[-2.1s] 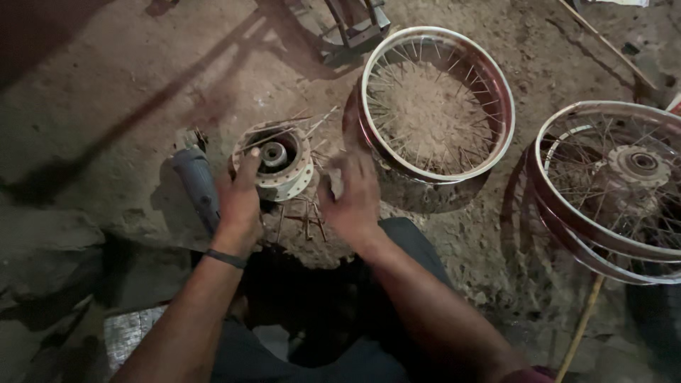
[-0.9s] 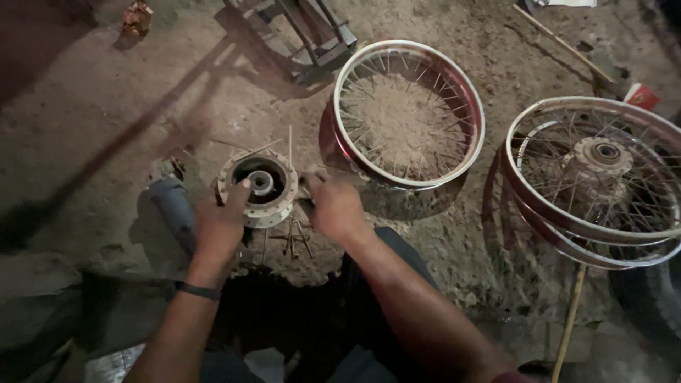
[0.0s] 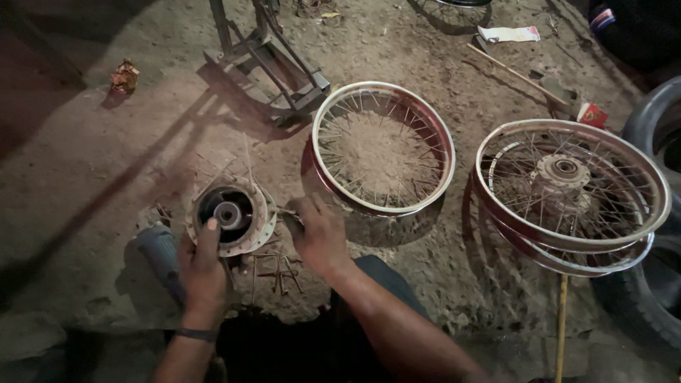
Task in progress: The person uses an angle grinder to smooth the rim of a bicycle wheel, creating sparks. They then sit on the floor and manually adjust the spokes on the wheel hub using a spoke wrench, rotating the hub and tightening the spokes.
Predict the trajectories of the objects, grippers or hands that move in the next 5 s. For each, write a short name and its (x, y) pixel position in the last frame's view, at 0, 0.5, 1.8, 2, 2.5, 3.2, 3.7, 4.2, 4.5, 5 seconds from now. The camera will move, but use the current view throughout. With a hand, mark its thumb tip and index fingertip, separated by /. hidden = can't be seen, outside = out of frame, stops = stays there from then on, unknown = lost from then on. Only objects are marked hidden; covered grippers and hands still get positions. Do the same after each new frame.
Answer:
silver wheel hub with cut spokes: (231, 217) (235, 220) (238, 225) (248, 228) (239, 225) (246, 228) (256, 234) (244, 225) stops
left hand: (211, 220)/(217, 209) (214, 222)/(223, 207) (224, 221)/(227, 217) (231, 222)/(234, 215) (222, 223)/(227, 224) (234, 224)/(238, 225) (240, 230)/(240, 221) (225, 220)/(230, 217) (227, 226)/(228, 217) (219, 221)/(223, 219)
right hand: (286, 218)/(291, 207) (285, 223)/(297, 215) (283, 222)/(285, 215) (285, 224)/(289, 216) (276, 228)/(281, 214) (294, 215)/(304, 206) (289, 214)/(282, 209) (296, 206)/(299, 198) (298, 203)/(306, 194) (281, 224)/(280, 203)

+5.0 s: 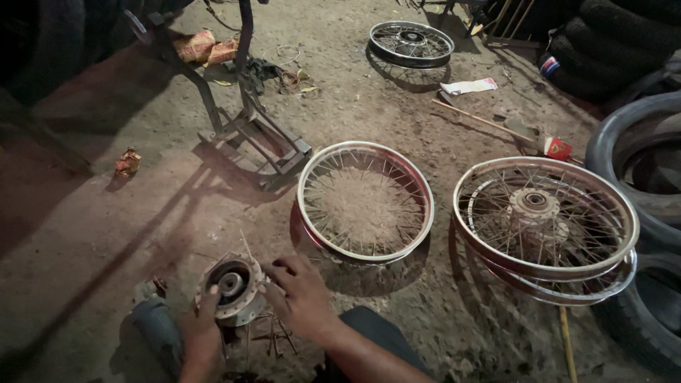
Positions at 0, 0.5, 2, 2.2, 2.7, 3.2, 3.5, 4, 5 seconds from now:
silver wheel hub with cut spokes: (233, 289) (231, 290) (239, 295) (235, 297) (232, 296) (236, 295) (241, 295) (251, 300) (241, 298)
left hand: (213, 289)/(217, 286) (204, 292)/(220, 282) (207, 292)/(232, 290) (214, 296)/(228, 285) (215, 296)/(217, 286) (221, 294)/(218, 288) (230, 296)/(222, 290) (237, 300)/(235, 284) (227, 296)/(223, 300)
right hand: (267, 287)/(266, 266) (270, 288)/(268, 275) (265, 291)/(263, 264) (283, 279)/(277, 258) (276, 286)/(277, 275) (271, 297)/(272, 273) (273, 287)/(273, 276) (276, 272)/(275, 268) (259, 291)/(256, 266)

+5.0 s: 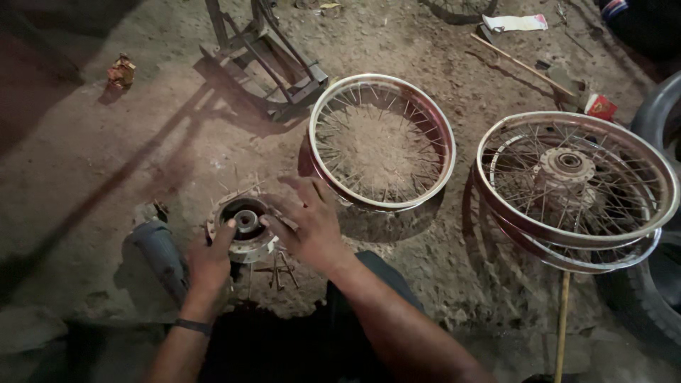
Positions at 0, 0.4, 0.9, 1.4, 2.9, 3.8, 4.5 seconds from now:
silver wheel hub with cut spokes: (245, 227) (250, 229) (243, 223) (271, 226) (250, 236) (245, 230) (240, 229)
left hand: (231, 223)/(227, 226) (236, 222)/(243, 223) (221, 220)/(224, 214) (218, 221)/(238, 217) (226, 226)/(233, 208) (223, 222)/(220, 207) (219, 224)/(220, 206)
right hand: (265, 222)/(264, 195) (269, 218)/(264, 199) (285, 215)/(289, 203) (288, 203)/(290, 196) (283, 211)/(284, 209) (284, 205)/(285, 202) (285, 207)/(290, 200)

